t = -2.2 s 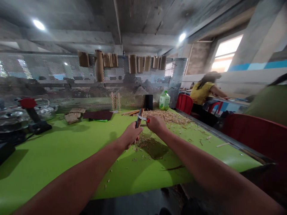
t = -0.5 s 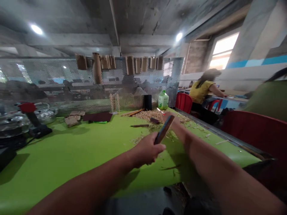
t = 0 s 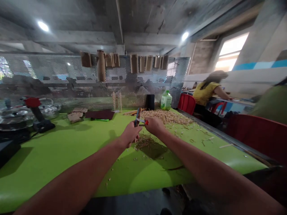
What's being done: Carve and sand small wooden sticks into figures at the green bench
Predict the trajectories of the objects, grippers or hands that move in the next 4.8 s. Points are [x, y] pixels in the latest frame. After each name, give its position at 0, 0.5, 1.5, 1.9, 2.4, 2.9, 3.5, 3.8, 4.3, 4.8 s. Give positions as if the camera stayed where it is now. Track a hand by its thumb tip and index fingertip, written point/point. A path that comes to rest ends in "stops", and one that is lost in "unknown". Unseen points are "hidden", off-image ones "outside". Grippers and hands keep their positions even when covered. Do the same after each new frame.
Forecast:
flat wooden stick: [138, 119] [153, 122] [165, 132] [141, 120] [141, 121] [167, 132] [139, 120] [140, 121] [141, 122] [157, 125]
red-handled utility knife: [146, 122] [162, 114] [154, 117] [152, 119] [149, 119] [169, 113] [152, 118] [148, 119] [150, 117] [167, 112]
left hand: [142, 127]/[140, 125] [156, 134]/[154, 131] [160, 141]/[160, 135] [143, 128]/[143, 126] [145, 130]/[145, 127] [163, 146]/[162, 138] [142, 128]/[141, 127] [145, 129]/[144, 127] [146, 130]/[145, 128] [159, 140]/[158, 135]
right hand: [146, 123]/[146, 125] [160, 118]/[161, 119] unknown

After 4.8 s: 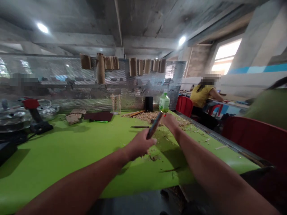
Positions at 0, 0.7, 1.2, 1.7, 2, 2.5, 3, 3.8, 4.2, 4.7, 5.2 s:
flat wooden stick: [154, 127] [136, 121] [139, 122] [158, 131] [141, 122] [140, 124] [153, 124] [134, 119] [135, 118] [155, 126] [140, 123]
red-handled utility knife: [164, 114] [142, 125] [147, 121] [150, 118] [152, 116] [149, 119] [145, 122] [140, 127] [141, 126] [146, 121] [150, 116]
left hand: [157, 141]/[155, 136] [141, 128]/[139, 127] [143, 132]/[142, 130] [154, 142]/[154, 136] [144, 132]/[144, 129] [144, 132]/[143, 129] [154, 136]/[153, 132] [142, 129]/[137, 125] [142, 129]/[138, 126] [156, 140]/[154, 132] [143, 132]/[142, 129]
right hand: [160, 117]/[161, 118] [143, 125]/[143, 127] [150, 121]/[150, 122] unknown

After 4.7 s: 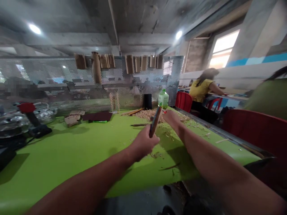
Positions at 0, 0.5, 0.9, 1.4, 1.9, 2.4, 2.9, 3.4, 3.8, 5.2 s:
flat wooden stick: [155, 124] [139, 120] [136, 126] [131, 109] [131, 111] [135, 115] [137, 118] [150, 117] [136, 116] [147, 117]
red-handled utility knife: [145, 118] [150, 114] [149, 118] [143, 120] [144, 120] [143, 120] [143, 118] [161, 112] [145, 120] [165, 111]
left hand: [155, 137]/[153, 130] [143, 130]/[142, 126] [137, 122]/[141, 124] [137, 117]/[140, 119] [131, 117]/[133, 118] [133, 119]/[136, 123] [136, 120]/[137, 124] [144, 121]/[146, 128] [143, 125]/[139, 121] [150, 131]/[149, 122]

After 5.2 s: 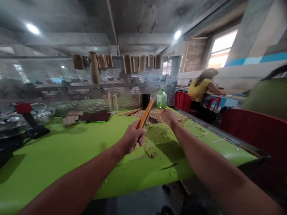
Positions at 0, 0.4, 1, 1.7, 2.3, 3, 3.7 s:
flat wooden stick: [144, 118] [133, 115] [136, 116] [136, 117] [136, 118] [131, 119] [133, 119]
red-handled utility knife: [163, 110] [148, 116] [142, 122] [143, 122] [143, 123] [145, 119] [152, 117]
left hand: [147, 132]/[147, 123] [136, 122]/[136, 121] [139, 129]/[138, 127] [139, 126]/[138, 127] [138, 127]/[137, 128] [135, 126]/[133, 128] [136, 127]/[136, 127]
right hand: [161, 115]/[161, 116] [145, 117]/[146, 120] [142, 123]/[142, 124] [144, 123]/[144, 124] [144, 123]/[145, 124] [146, 120]/[146, 122] [151, 118]/[151, 119]

